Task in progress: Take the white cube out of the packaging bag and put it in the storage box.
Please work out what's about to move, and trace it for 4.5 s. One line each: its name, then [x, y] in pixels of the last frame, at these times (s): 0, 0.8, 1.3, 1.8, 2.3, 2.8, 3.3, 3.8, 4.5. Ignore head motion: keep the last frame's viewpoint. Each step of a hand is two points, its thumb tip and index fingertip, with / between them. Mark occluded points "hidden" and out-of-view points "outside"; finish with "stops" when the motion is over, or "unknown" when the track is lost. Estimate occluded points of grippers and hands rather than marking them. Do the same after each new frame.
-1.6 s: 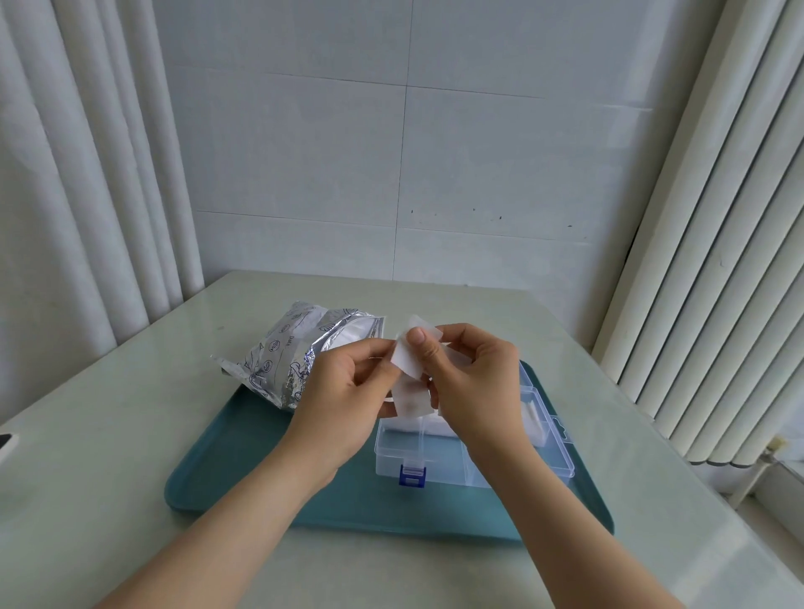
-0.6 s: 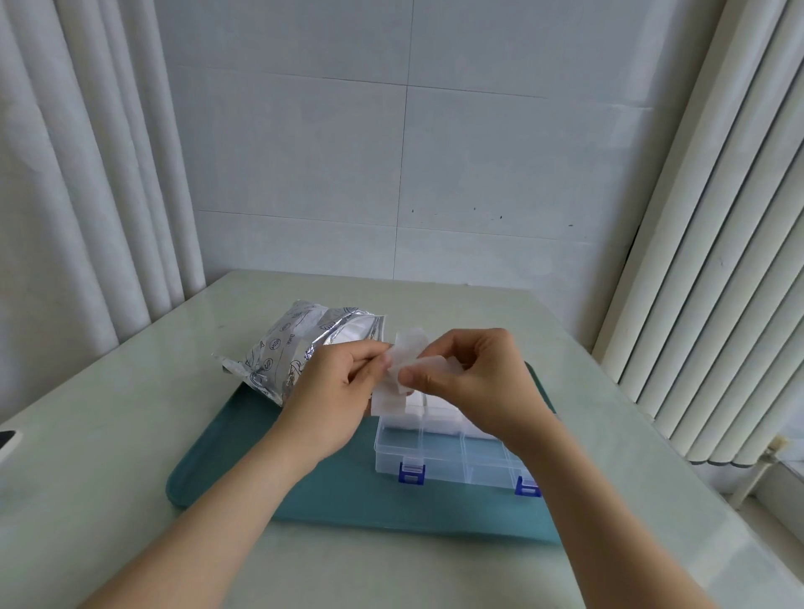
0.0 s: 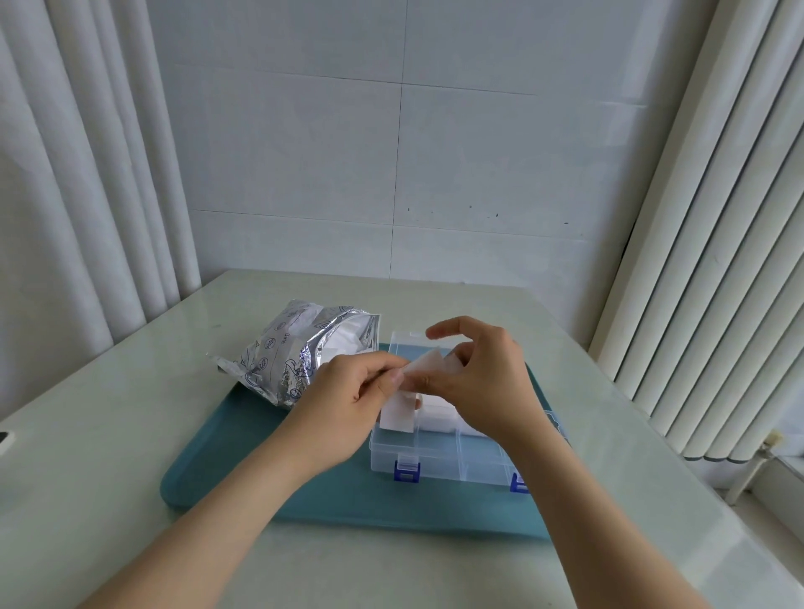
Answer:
small bunch of white square pads: [408, 387] [403, 387] [405, 376] [398, 381] [412, 385] [395, 361] [397, 368] [421, 368] [398, 401]
left hand: [400, 369]/[420, 374] [374, 369]/[400, 352] [400, 366]/[416, 357] [385, 376]/[386, 349] [413, 373]/[417, 383] [369, 369]/[390, 331] [381, 366]/[400, 333] [362, 368]/[381, 361] [372, 388]/[387, 377]
right hand: [395, 378]/[428, 337] [406, 363]/[403, 359] [405, 351]/[413, 350] [454, 347]/[428, 313] [427, 331]/[406, 313] [410, 359]/[415, 357] [404, 361]/[414, 355] [437, 352]/[443, 342] [410, 375]/[405, 388]

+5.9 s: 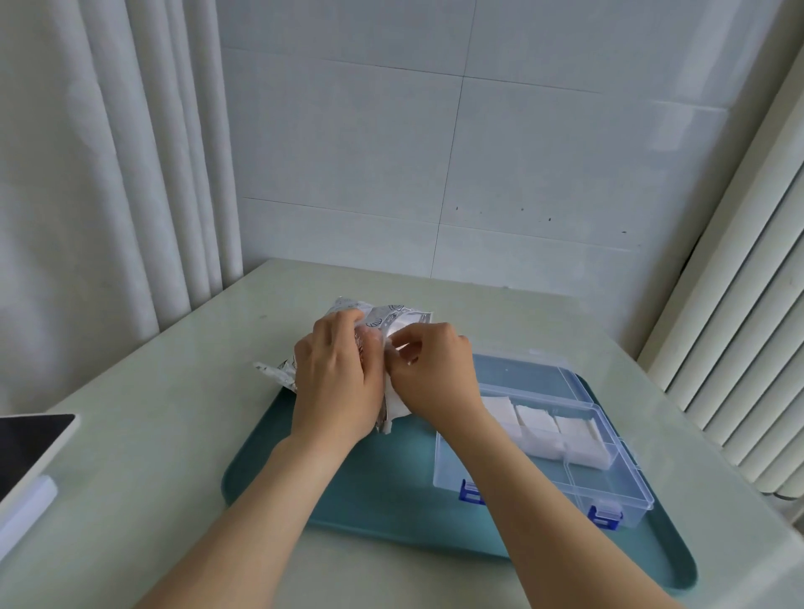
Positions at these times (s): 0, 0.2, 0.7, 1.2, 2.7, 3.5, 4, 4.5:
small bunch of white square pads: hidden [405, 352] [435, 325] [444, 351] [452, 353] [445, 349] [459, 377] [460, 374]
left hand: [366, 334]/[361, 327] [379, 332]/[366, 327] [392, 348]/[377, 325] [436, 355]/[447, 345] [425, 353]/[448, 368] [424, 346]/[451, 360] [447, 378]/[474, 372] [430, 382]/[467, 376]
right hand: [386, 346]/[385, 356] [414, 333]/[409, 335] [457, 324]/[454, 321] [470, 362]/[463, 348] [477, 364]/[484, 349] [470, 361]/[474, 365] [472, 356]/[463, 335] [472, 370]/[465, 352]

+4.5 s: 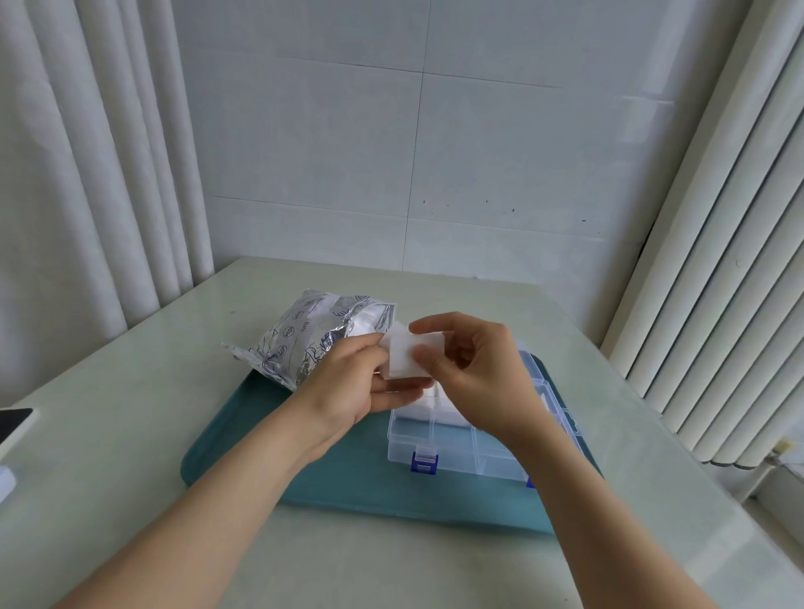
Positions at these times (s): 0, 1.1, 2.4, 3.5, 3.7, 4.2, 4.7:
small bunch of white square pads: [411, 354] [409, 343] [411, 359] [422, 366] [413, 358] [411, 363] [418, 374]
left hand: [383, 363]/[419, 356] [381, 350]/[398, 342] [388, 352]/[420, 354] [406, 371]/[412, 352] [395, 363]/[412, 343] [392, 364]/[407, 345] [400, 361]/[415, 335]
right hand: [422, 350]/[413, 333] [460, 330]/[456, 307] [432, 354]/[431, 350] [461, 313]/[450, 318] [426, 343]/[428, 340] [396, 396]/[410, 342] [425, 364]/[414, 343]

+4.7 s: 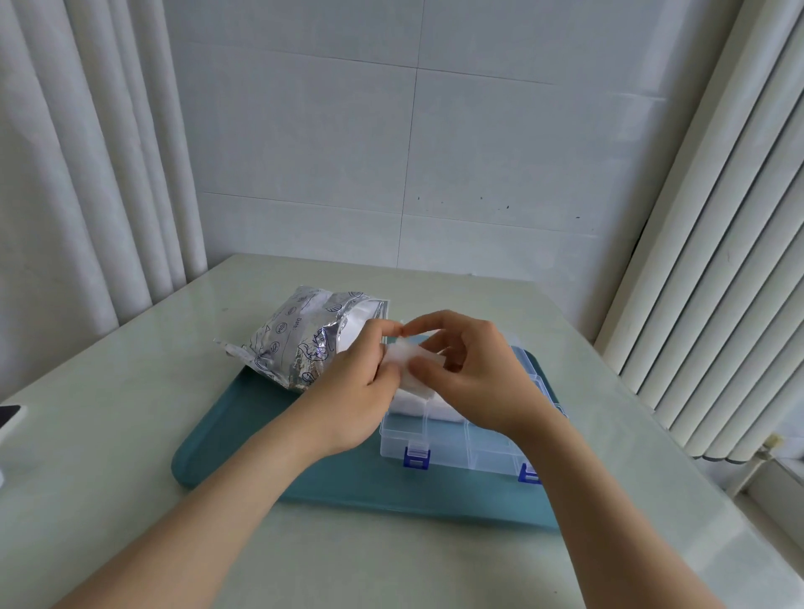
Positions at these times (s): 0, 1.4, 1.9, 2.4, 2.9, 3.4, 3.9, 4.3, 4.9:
silver foil packaging bag: [308, 334] [308, 334] [308, 334] [301, 341] [291, 341] [293, 340] [292, 340] [293, 341] [298, 344]
small bunch of white square pads: [411, 369] [404, 397] hidden hidden hidden hidden hidden hidden hidden
thick bunch of white square pads: hidden hidden hidden hidden hidden [345, 331] [346, 325] [355, 326] [378, 316]
left hand: [392, 357]/[407, 330] [380, 372]/[400, 366] [334, 328]/[331, 297] [321, 334]/[320, 304] [318, 327]/[320, 300] [309, 309]/[317, 306] [315, 303]/[318, 302] [315, 311]/[312, 297] [322, 331]/[317, 297]
right hand: [417, 359]/[406, 338] [419, 380]/[400, 387] [411, 376]/[418, 403] [366, 395]/[344, 357] [373, 333]/[369, 344] [352, 325]/[360, 301] [348, 334]/[347, 318] [368, 321]/[377, 329] [393, 318]/[384, 317]

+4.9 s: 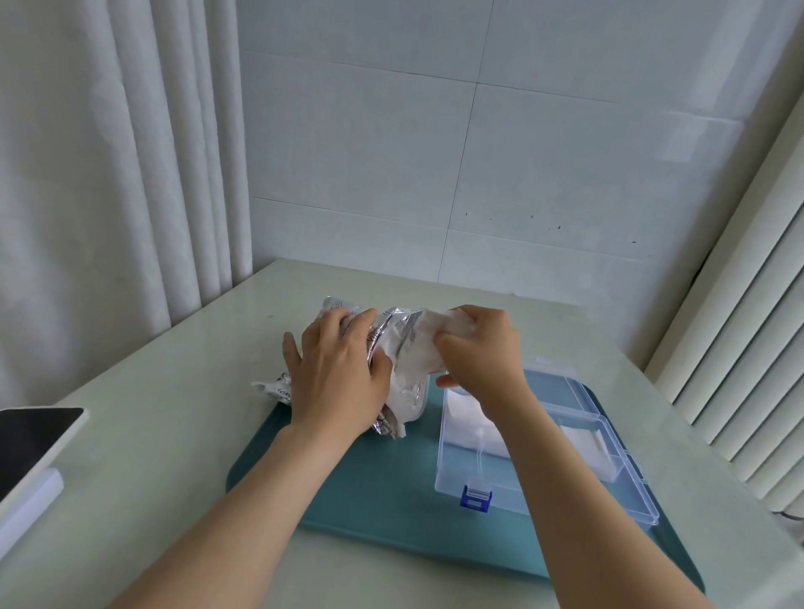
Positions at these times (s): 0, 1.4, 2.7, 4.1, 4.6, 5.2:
thick bunch of white square pads: [436, 339] [452, 364] [447, 373] [460, 394] [460, 395] [475, 367]
left hand: [377, 351]/[373, 314] [436, 356]/[448, 360] [433, 348]/[443, 374] [457, 389]/[476, 374] [461, 389]/[472, 370] [438, 367]/[441, 343]
right hand: [452, 342]/[441, 341] [491, 356]/[499, 339] [486, 370]/[475, 359] [478, 362]/[475, 348] [473, 364]/[473, 355] [512, 367]/[514, 354]

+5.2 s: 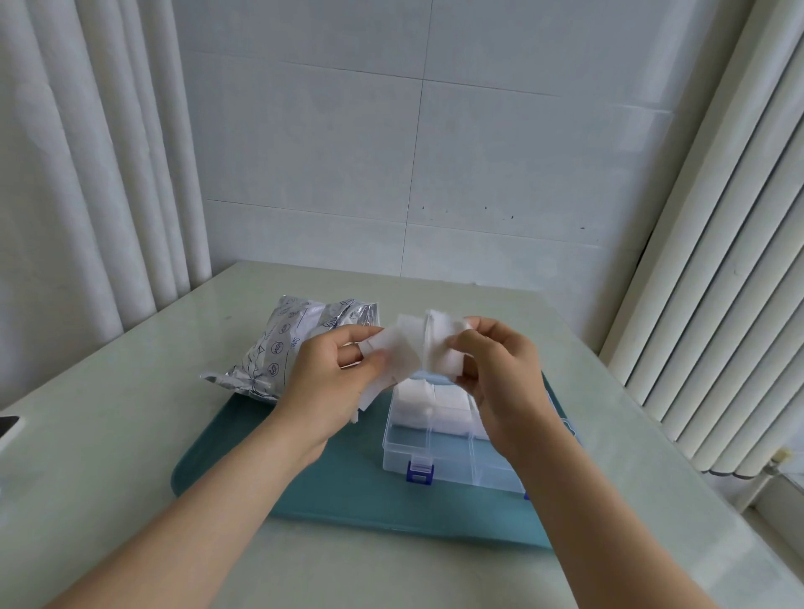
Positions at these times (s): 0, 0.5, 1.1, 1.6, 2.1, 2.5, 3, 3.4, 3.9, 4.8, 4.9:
thick bunch of white square pads: [417, 349] [402, 367] [404, 367] [431, 339] [416, 349] [418, 351] [434, 339] [402, 365] [403, 368] [404, 355] [404, 355]
left hand: [383, 352]/[384, 329] [387, 364]/[404, 341] [385, 369]/[403, 341] [387, 351]/[393, 332] [403, 363]/[406, 339] [399, 360]/[404, 338] [388, 358]/[395, 337] [387, 352]/[386, 340] [394, 362]/[397, 345] [381, 329]/[407, 338] [396, 339]/[412, 339]
right hand: [452, 347]/[453, 334] [413, 359]/[412, 331] [413, 360]/[419, 338] [445, 338]/[434, 335] [435, 345]/[423, 335] [435, 347]/[418, 350] [449, 332]/[437, 335] [417, 353]/[416, 329] [414, 353]/[413, 349] [414, 348]/[423, 337] [413, 347]/[426, 323]

